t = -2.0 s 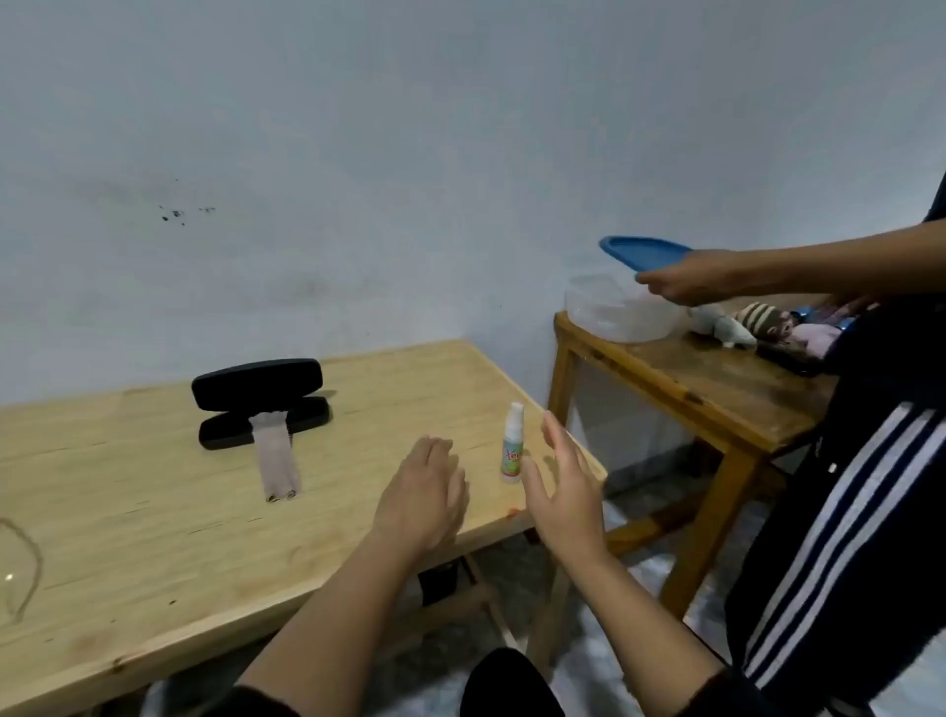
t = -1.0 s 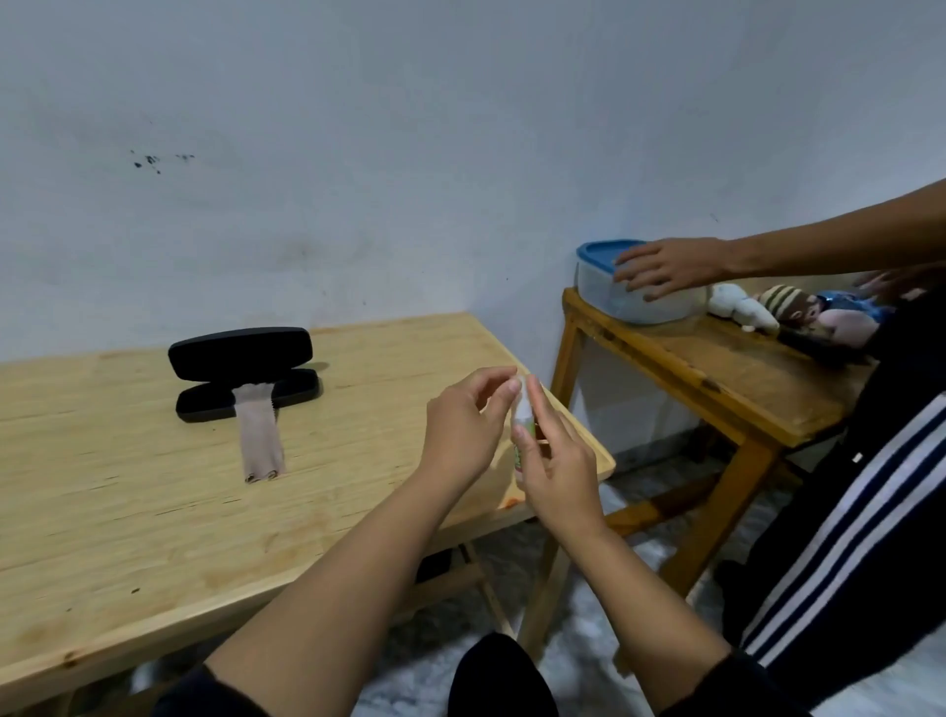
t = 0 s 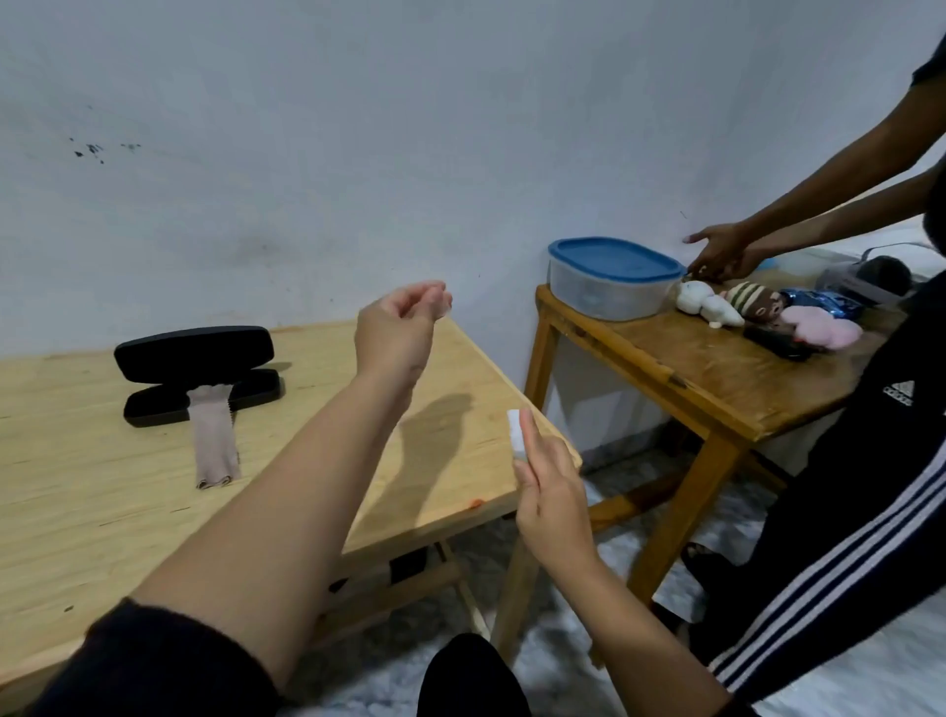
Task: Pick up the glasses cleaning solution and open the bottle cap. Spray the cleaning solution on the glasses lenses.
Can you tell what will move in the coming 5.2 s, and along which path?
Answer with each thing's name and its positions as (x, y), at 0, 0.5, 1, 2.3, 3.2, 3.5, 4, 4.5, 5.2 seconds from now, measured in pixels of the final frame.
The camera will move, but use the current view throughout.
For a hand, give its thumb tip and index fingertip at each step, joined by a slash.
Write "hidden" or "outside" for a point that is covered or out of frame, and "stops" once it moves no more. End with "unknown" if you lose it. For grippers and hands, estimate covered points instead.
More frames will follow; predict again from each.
small white spray bottle with green label: (519, 446) (532, 427) (535, 435) (326, 406) outside outside (5, 533) (156, 436) (153, 424)
small clear bottle cap: (443, 306) (473, 443) (467, 437) hidden hidden hidden hidden hidden (422, 455)
clear-framed glasses: outside outside outside outside outside outside (50, 467) (149, 418) (149, 411)
left hand: (436, 290)/(444, 288) (477, 438)/(477, 428) (478, 445)/(466, 412) (84, 386)/(55, 384) outside outside outside outside outside
right hand: (517, 456)/(526, 400) (521, 416)/(538, 368) (518, 428)/(527, 380) (300, 395)/(306, 344) outside outside outside (133, 435)/(128, 404) (129, 416)/(144, 398)

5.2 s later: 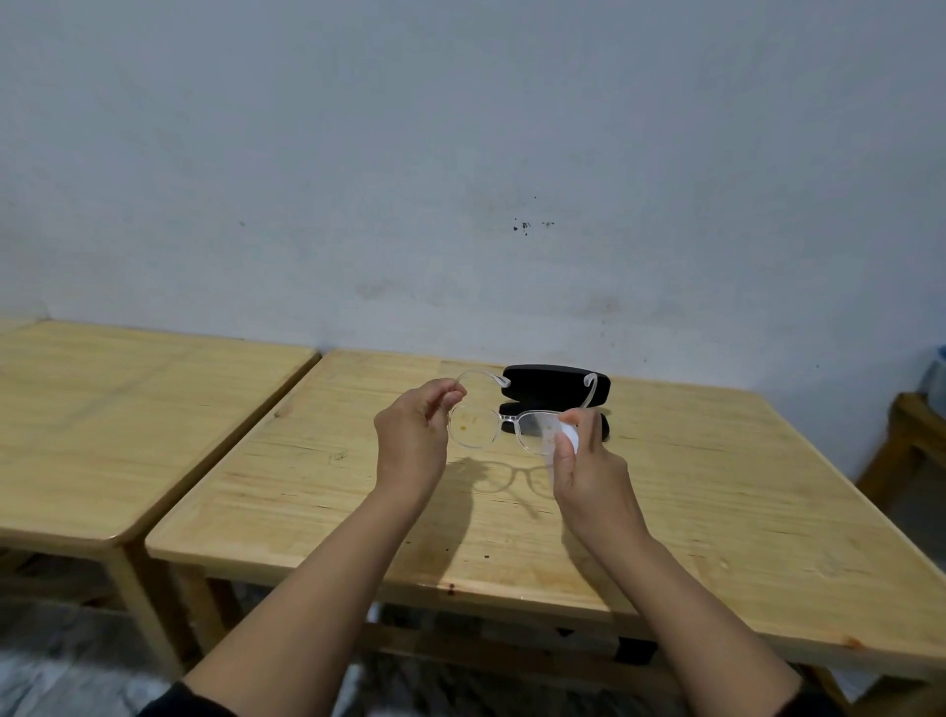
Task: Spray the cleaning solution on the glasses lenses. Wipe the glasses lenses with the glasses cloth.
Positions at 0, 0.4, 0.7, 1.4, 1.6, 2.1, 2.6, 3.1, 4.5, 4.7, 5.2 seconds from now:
small white spray bottle with green label: (569, 442) (520, 435) (545, 431) (556, 462) (526, 462) (579, 461) (774, 518) (937, 581) hidden (909, 571) (909, 571)
clear-framed glasses: (507, 420) (536, 419) (518, 410) (526, 374) (542, 378) (525, 379) (631, 408) (724, 435) (662, 393) (592, 385) (447, 407)
left hand: (449, 394)/(463, 390) (464, 395)/(479, 390) (456, 385)/(470, 382) (451, 353)/(470, 355) (467, 354)/(486, 355) (458, 355)/(473, 355) (564, 377)/(580, 379) (652, 396)/(674, 394) (593, 354)/(607, 353) (526, 350)/(539, 349) (382, 384)/(398, 379)
right hand: (558, 431)/(560, 419) (510, 429)/(510, 406) (533, 423)/(530, 402) (563, 417)/(555, 411) (527, 415)/(520, 413) (571, 447)/(570, 411) (769, 509)/(784, 455) (941, 571)/outside (844, 482)/(851, 446) (751, 470)/(756, 437) (568, 459)/(564, 422)

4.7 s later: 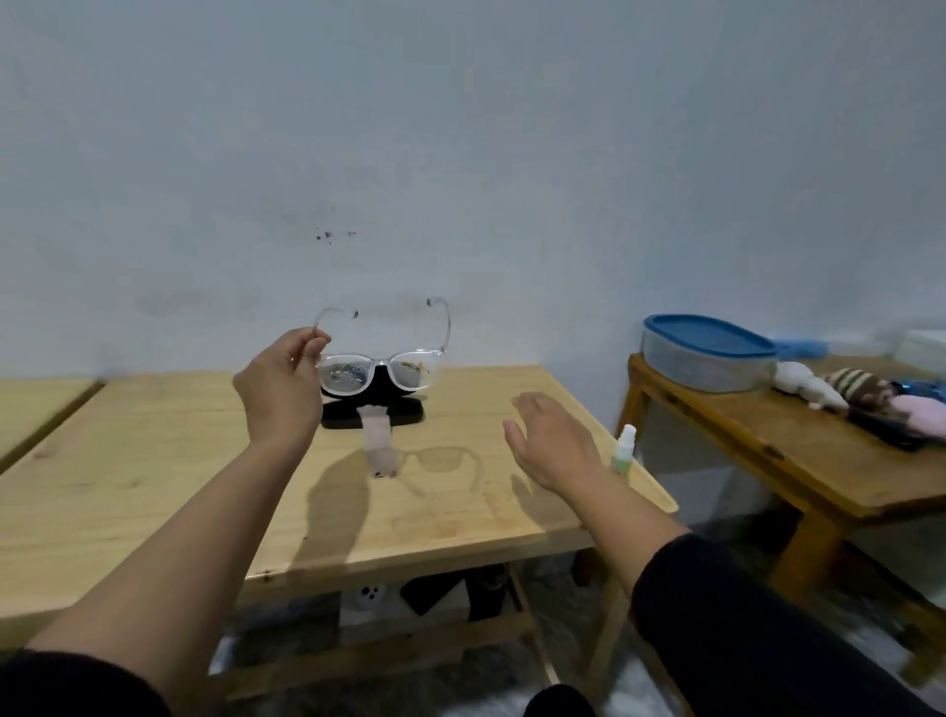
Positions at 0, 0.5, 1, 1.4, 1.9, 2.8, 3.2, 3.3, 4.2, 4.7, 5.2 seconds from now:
clear-framed glasses: (380, 365) (251, 407) (250, 418) (263, 420) (260, 423) (271, 430) (285, 438) (297, 438) (329, 430) (340, 430) (351, 424)
pale pink glasses cloth: (378, 441) (378, 441) (378, 441) (370, 435) (362, 431) (343, 452) (338, 435) (342, 436) (341, 438) (357, 429) (365, 425)
left hand: (317, 342)/(330, 340) (172, 393)/(192, 387) (182, 406)/(196, 402) (198, 407)/(212, 403) (195, 410)/(208, 405) (204, 417)/(217, 412) (222, 424)/(236, 417) (236, 424)/(250, 417) (271, 414)/(283, 410) (279, 415)/(293, 408) (296, 418)/(309, 408)
right hand: (509, 415)/(516, 392) (383, 439)/(378, 408) (376, 429)/(350, 418) (372, 424)/(367, 433) (369, 407)/(361, 418) (343, 453)/(339, 456) (361, 431)/(354, 430) (360, 429)/(354, 427) (370, 436)/(357, 432) (372, 428)/(370, 425) (392, 423)/(383, 412)

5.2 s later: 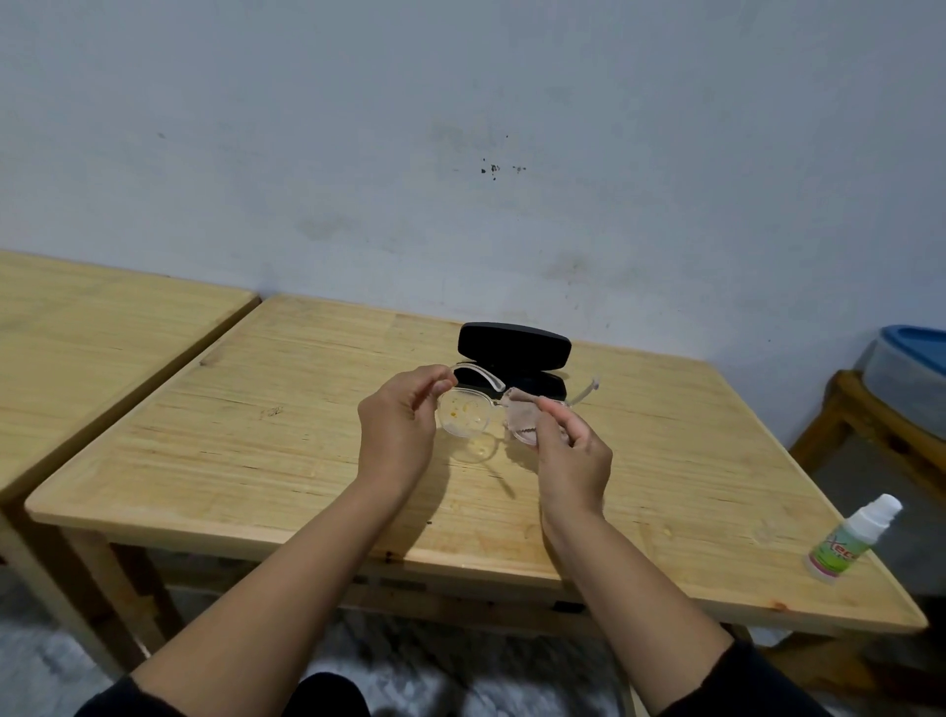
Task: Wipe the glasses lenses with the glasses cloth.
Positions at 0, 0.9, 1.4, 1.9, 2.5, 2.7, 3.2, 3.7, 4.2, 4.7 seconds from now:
clear-framed glasses: (497, 404) (498, 417) (518, 412) (506, 420) (501, 420) (499, 422) (499, 385) (501, 411) (521, 416) (516, 417)
pale pink glasses cloth: (522, 415) (512, 450) (541, 426) (531, 454) (531, 455) (523, 450) (523, 426) (521, 438) (549, 425) (530, 431)
left hand: (438, 384)/(454, 375) (431, 375)/(450, 377) (450, 389)/(471, 383) (442, 384)/(457, 379) (435, 384)/(451, 383) (431, 390)/(449, 386) (431, 354)/(449, 351) (437, 382)/(455, 377) (447, 395)/(466, 397) (452, 390)/(471, 390)
right hand: (543, 411)/(537, 398) (517, 441)/(515, 443) (554, 428)/(556, 418) (536, 436)/(536, 427) (537, 432)/(537, 423) (534, 436)/(534, 424) (533, 405)/(536, 393) (537, 435)/(531, 418) (551, 424)/(567, 400) (540, 429)/(538, 410)

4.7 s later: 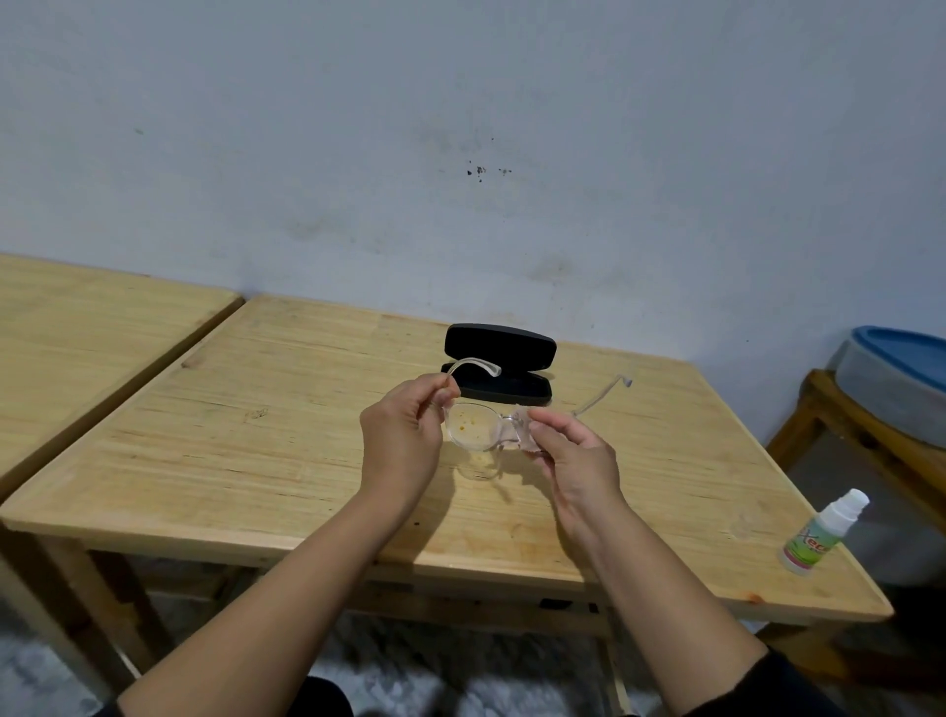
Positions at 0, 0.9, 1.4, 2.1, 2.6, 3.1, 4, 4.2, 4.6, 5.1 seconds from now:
clear-framed glasses: (503, 418) (525, 408) (502, 415) (513, 414) (491, 406) (534, 415) (534, 405) (539, 403) (545, 405) (553, 400)
pale pink glasses cloth: (516, 432) (536, 411) (532, 449) (522, 428) (517, 452) (499, 436) (492, 436) (501, 433) (500, 431) (521, 439)
left hand: (439, 392)/(457, 391) (449, 406)/(475, 395) (427, 380)/(451, 378) (443, 398)/(463, 398) (421, 393)/(438, 388) (459, 421)/(481, 409) (458, 407)/(477, 408) (459, 411)/(482, 409) (463, 407)/(484, 405) (476, 405)/(496, 407)
right hand: (526, 429)/(524, 411) (540, 404)/(547, 392) (541, 440)/(530, 441) (536, 425)/(526, 410) (529, 450)/(518, 434) (507, 433)/(511, 411) (505, 430)/(499, 418) (517, 428)/(500, 417) (525, 428)/(503, 409) (488, 422)/(486, 407)

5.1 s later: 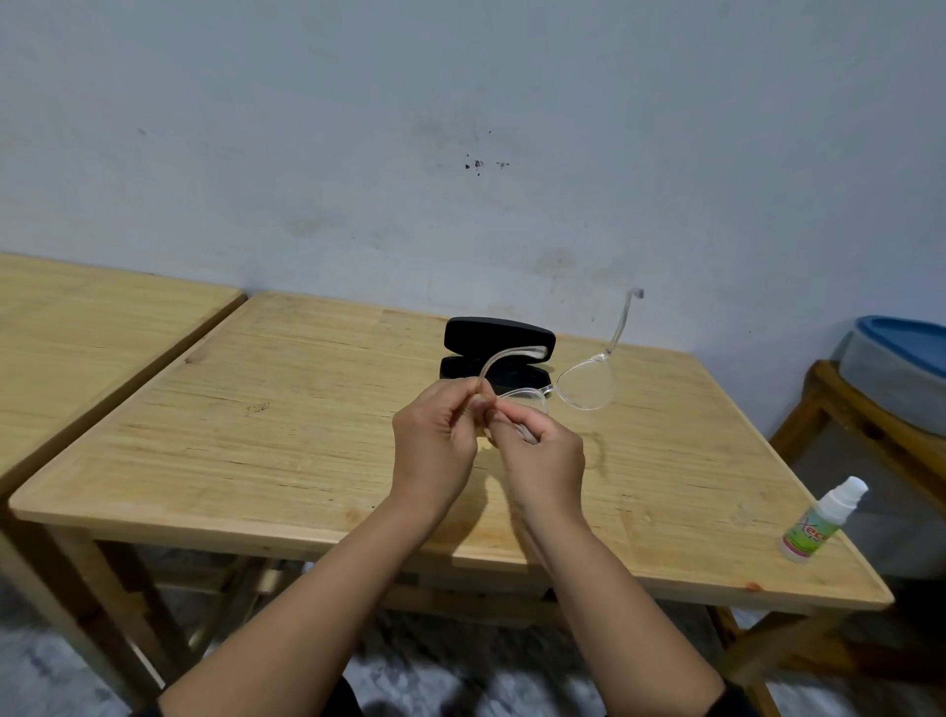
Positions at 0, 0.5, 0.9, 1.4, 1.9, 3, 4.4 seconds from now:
clear-framed glasses: (548, 390) (549, 391) (543, 367) (545, 388) (543, 378) (516, 380) (249, 401)
pale pink glasses cloth: (517, 429) (521, 416) (527, 388) (514, 413) (498, 422) (469, 421) (437, 447)
left hand: (473, 395)/(492, 398) (472, 402)/(491, 402) (475, 397)/(495, 398) (467, 395)/(486, 402) (463, 394)/(487, 395) (423, 382)/(451, 380) (171, 446)/(193, 414)
right hand: (485, 413)/(482, 397) (535, 411)/(530, 392) (506, 399)/(498, 382) (530, 407)/(522, 385) (484, 404)/(475, 395) (469, 418)/(457, 397) (449, 445)/(446, 430)

